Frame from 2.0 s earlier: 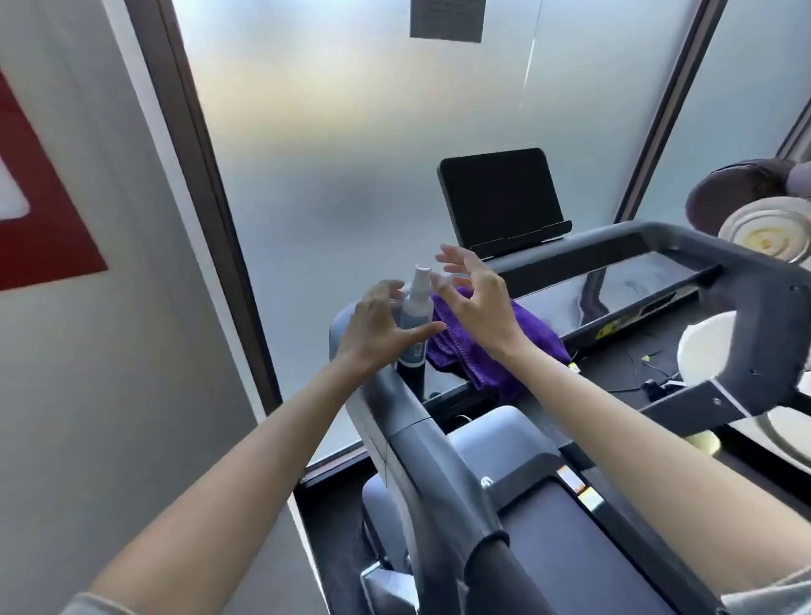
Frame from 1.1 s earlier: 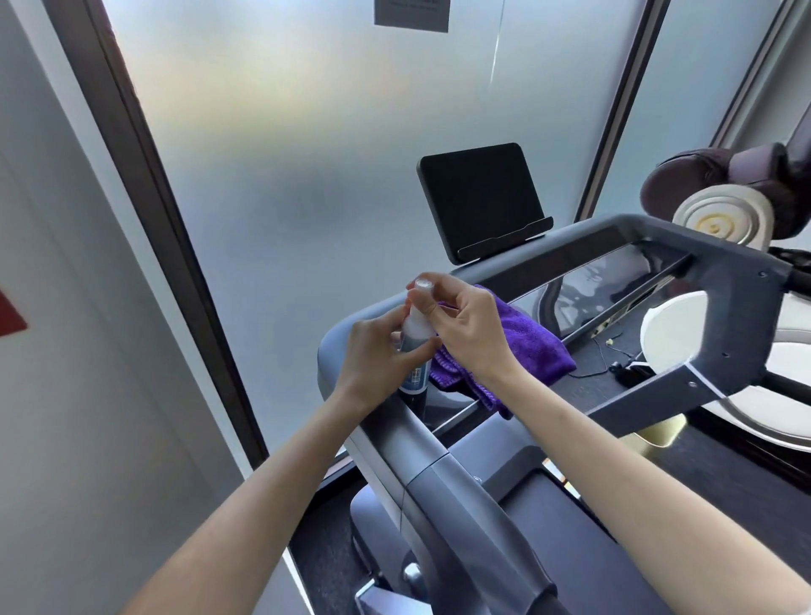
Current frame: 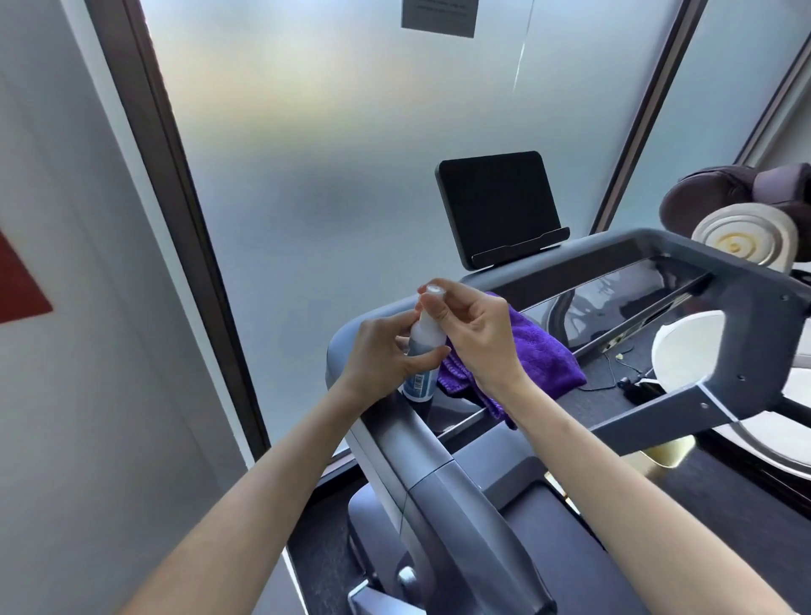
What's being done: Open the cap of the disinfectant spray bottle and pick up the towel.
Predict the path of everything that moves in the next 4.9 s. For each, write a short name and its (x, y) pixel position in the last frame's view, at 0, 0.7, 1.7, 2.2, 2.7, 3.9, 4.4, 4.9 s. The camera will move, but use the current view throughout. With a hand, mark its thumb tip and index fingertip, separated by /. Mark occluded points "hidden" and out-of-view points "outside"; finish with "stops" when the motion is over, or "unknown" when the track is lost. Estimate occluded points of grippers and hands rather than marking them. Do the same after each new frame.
white spray bottle: (424, 354) (425, 356) (387, 322) (394, 332) (422, 315) (504, 314) (545, 331) (548, 328)
clear plastic bottle cap: (435, 297) (437, 299) (444, 365) (422, 378) stops
purple towel: (523, 359) (523, 359) (523, 359) (523, 359) (523, 359) (523, 359) (491, 352) (491, 349)
left hand: (442, 348)/(433, 337) (441, 358)/(439, 346) (409, 305)/(403, 284) (410, 319)/(405, 281) (424, 302)/(419, 251) (424, 304)/(434, 269) (474, 332)/(445, 321) (480, 325)/(461, 325)
right hand: (422, 297)/(419, 293) (433, 299)/(422, 293) (427, 382)/(434, 367) (414, 396)/(415, 369) (426, 344)/(417, 276) (484, 298)/(512, 233) (523, 316)/(559, 251) (526, 316)/(560, 254)

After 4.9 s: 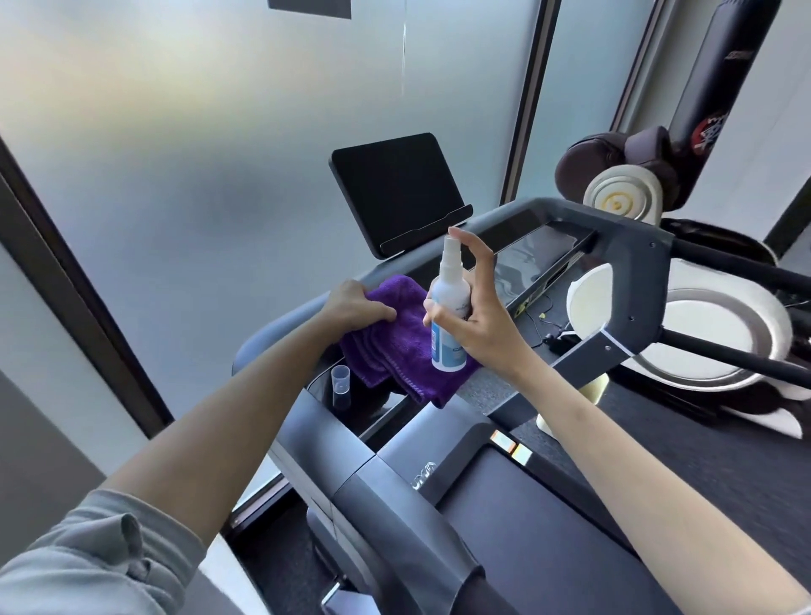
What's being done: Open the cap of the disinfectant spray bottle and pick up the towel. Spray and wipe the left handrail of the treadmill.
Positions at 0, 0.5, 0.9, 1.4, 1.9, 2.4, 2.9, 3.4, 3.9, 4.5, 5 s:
white spray bottle: (450, 308) (475, 299) (444, 320) (600, 503) outside outside outside (673, 596) outside outside outside
purple towel: (402, 337) (381, 277) (321, 280) outside hidden hidden hidden outside outside hidden hidden
left hand: (394, 314)/(377, 317) (394, 228)/(390, 237) (307, 222)/(303, 223) (350, 538)/(308, 450) unknown
right hand: (429, 300)/(448, 235) (447, 285)/(471, 214) (402, 307)/(424, 227) (532, 497)/(565, 351) outside outside outside/(670, 581) (663, 606)/(622, 546) outside outside outside

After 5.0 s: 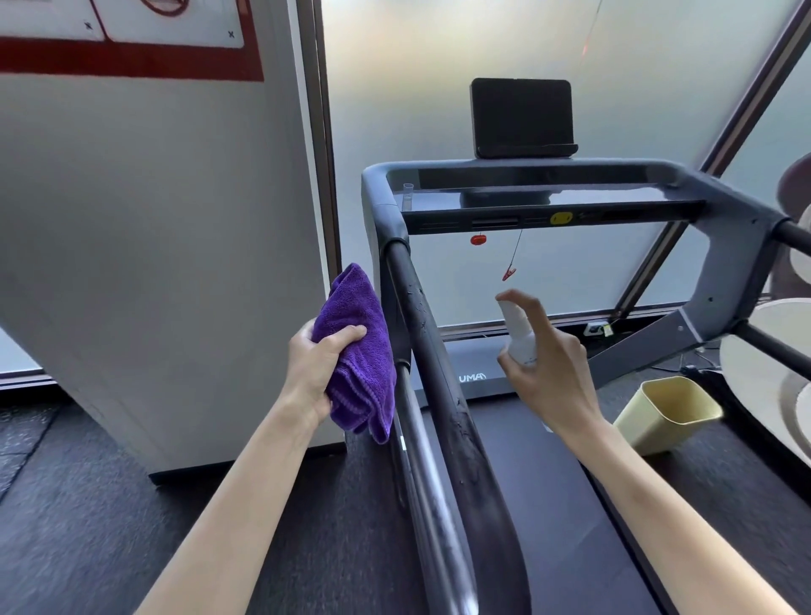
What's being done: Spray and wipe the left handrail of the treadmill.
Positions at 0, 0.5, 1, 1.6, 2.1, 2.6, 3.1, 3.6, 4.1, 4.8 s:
white spray bottle: (523, 350) (553, 404) (572, 433) (605, 534) (585, 488) (549, 413) (533, 382) (518, 368) (508, 360) (506, 356)
purple towel: (356, 355) (350, 384) (368, 402) (374, 433) (372, 398) (409, 303) (412, 262) (411, 266) (414, 288) (418, 286)
left hand: (367, 328)/(356, 316) (363, 355)/(351, 341) (380, 371)/(368, 355) (389, 402)/(373, 383) (377, 358)/(371, 353) (426, 278)/(419, 277) (433, 249)/(415, 249) (424, 254)/(409, 257) (432, 287)/(408, 277) (435, 290)/(407, 273)
right hand: (509, 347)/(502, 293) (518, 398)/(522, 337) (539, 417)/(538, 361) (563, 510)/(570, 457) (545, 470)/(560, 412) (514, 404)/(530, 346) (502, 382)/(514, 324) (489, 366)/(501, 311) (484, 353)/(491, 302) (481, 348)/(491, 297)

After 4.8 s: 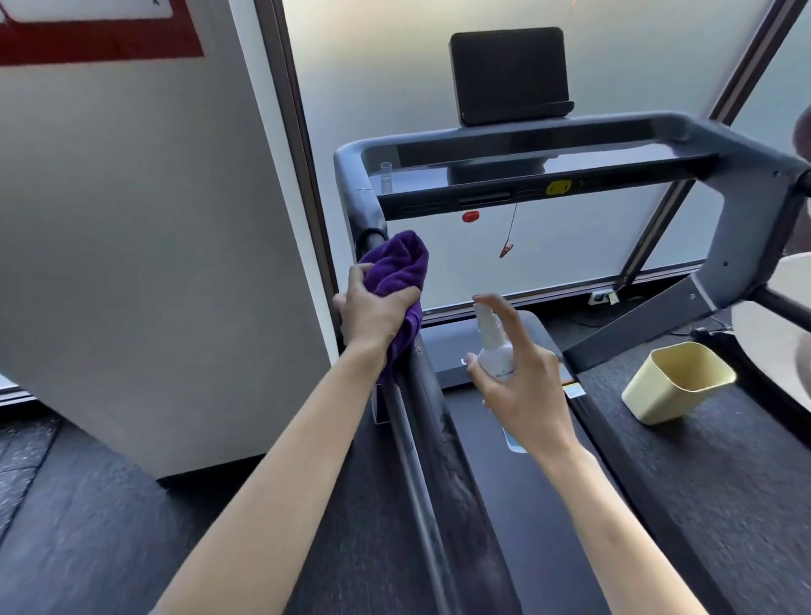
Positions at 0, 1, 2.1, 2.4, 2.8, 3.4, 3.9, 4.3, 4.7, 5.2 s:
white spray bottle: (499, 365) (513, 361) (588, 455) (599, 453) (584, 452) (553, 447) (614, 482) (610, 502) (676, 583) outside
purple towel: (397, 285) (382, 277) (438, 408) (416, 332) (439, 402) (454, 451) (452, 443) (435, 383) (497, 591) (420, 602)
left hand: (417, 289)/(384, 271) (415, 287)/(371, 273) (482, 398)/(428, 377) (440, 314)/(403, 309) (470, 400)/(425, 380) (488, 453)/(446, 425) (486, 452)/(439, 423) (468, 390)/(418, 365) (556, 601)/(470, 546) (449, 569)/(400, 533)
right hand: (471, 355)/(477, 298) (485, 350)/(493, 290) (541, 436)/(556, 375) (548, 434)/(569, 375) (537, 433)/(557, 374) (515, 431)/(523, 376) (566, 460)/(585, 402) (562, 478)/(581, 420) (612, 549)/(644, 487) outside

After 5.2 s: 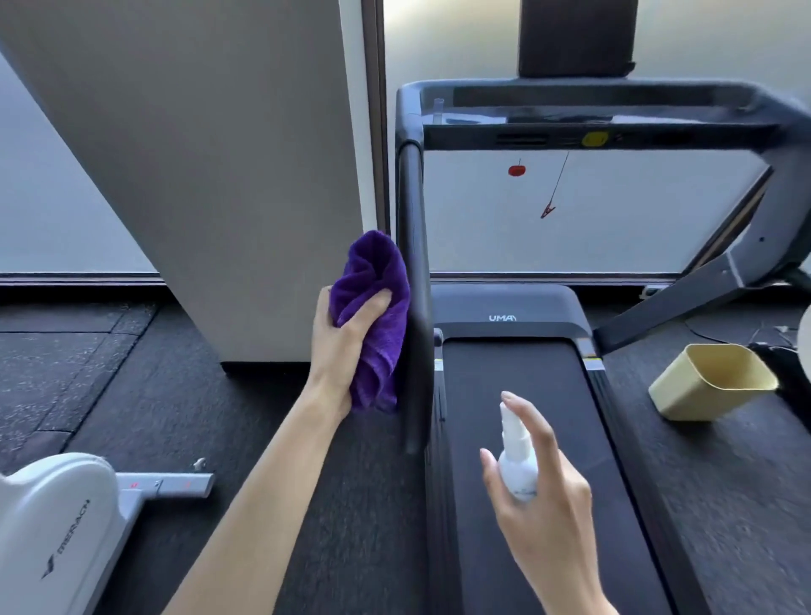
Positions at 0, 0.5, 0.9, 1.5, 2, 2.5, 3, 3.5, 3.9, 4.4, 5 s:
white spray bottle: (518, 472) (504, 477) (514, 480) (529, 473) (524, 459) (520, 365) (489, 267) (483, 222) (486, 242) (505, 279) (501, 334)
purple towel: (373, 317) (305, 405) (345, 400) (404, 408) (411, 373) (422, 246) (416, 209) (410, 167) (408, 166) (409, 212) (411, 319)
left hand: (391, 291)/(370, 285) (303, 377)/(294, 363) (355, 380)/(335, 366) (442, 424)/(384, 394) (446, 387)/(392, 329) (444, 248)/(404, 211) (437, 210)/(393, 194) (433, 155)/(401, 170) (433, 168)/(413, 174) (433, 210)/(419, 215) (439, 308)/(426, 302)
right hand: (477, 459)/(499, 398) (482, 460)/(497, 406) (488, 460)/(511, 406) (500, 455)/(524, 402) (495, 441)/(519, 389) (494, 356)/(516, 303) (468, 265)/(479, 216) (466, 222)/(478, 173) (469, 242)/(483, 190) (483, 274)/(502, 221) (473, 324)/(494, 271)

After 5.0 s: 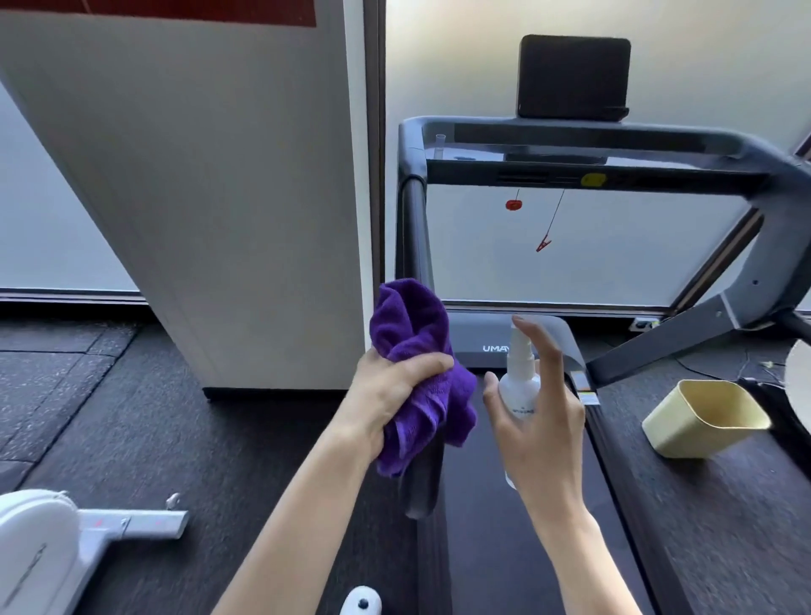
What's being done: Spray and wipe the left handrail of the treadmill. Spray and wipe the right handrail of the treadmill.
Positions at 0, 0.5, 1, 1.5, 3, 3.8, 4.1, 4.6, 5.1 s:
white spray bottle: (520, 393) (510, 353) (491, 287) (487, 302) (399, 426) (364, 348) (363, 326) (373, 320) (373, 339)
purple towel: (419, 370) (418, 281) (412, 206) (413, 235) (285, 358) (325, 278) (330, 270) (329, 257) (336, 265)
left hand: (451, 360)/(435, 350) (441, 272)/(429, 275) (435, 193)/(420, 211) (436, 227)/(426, 239) (294, 356)/(312, 342) (331, 276)/(345, 273) (336, 270)/(350, 269) (332, 260)/(346, 255) (340, 266)/(355, 265)
right hand: (487, 379)/(514, 326) (485, 345)/(503, 295) (471, 286)/(488, 236) (468, 297)/(483, 247) (399, 402)/(423, 352) (366, 350)/(392, 309) (364, 327)/(395, 302) (372, 324)/(402, 302) (372, 344)/(409, 320)

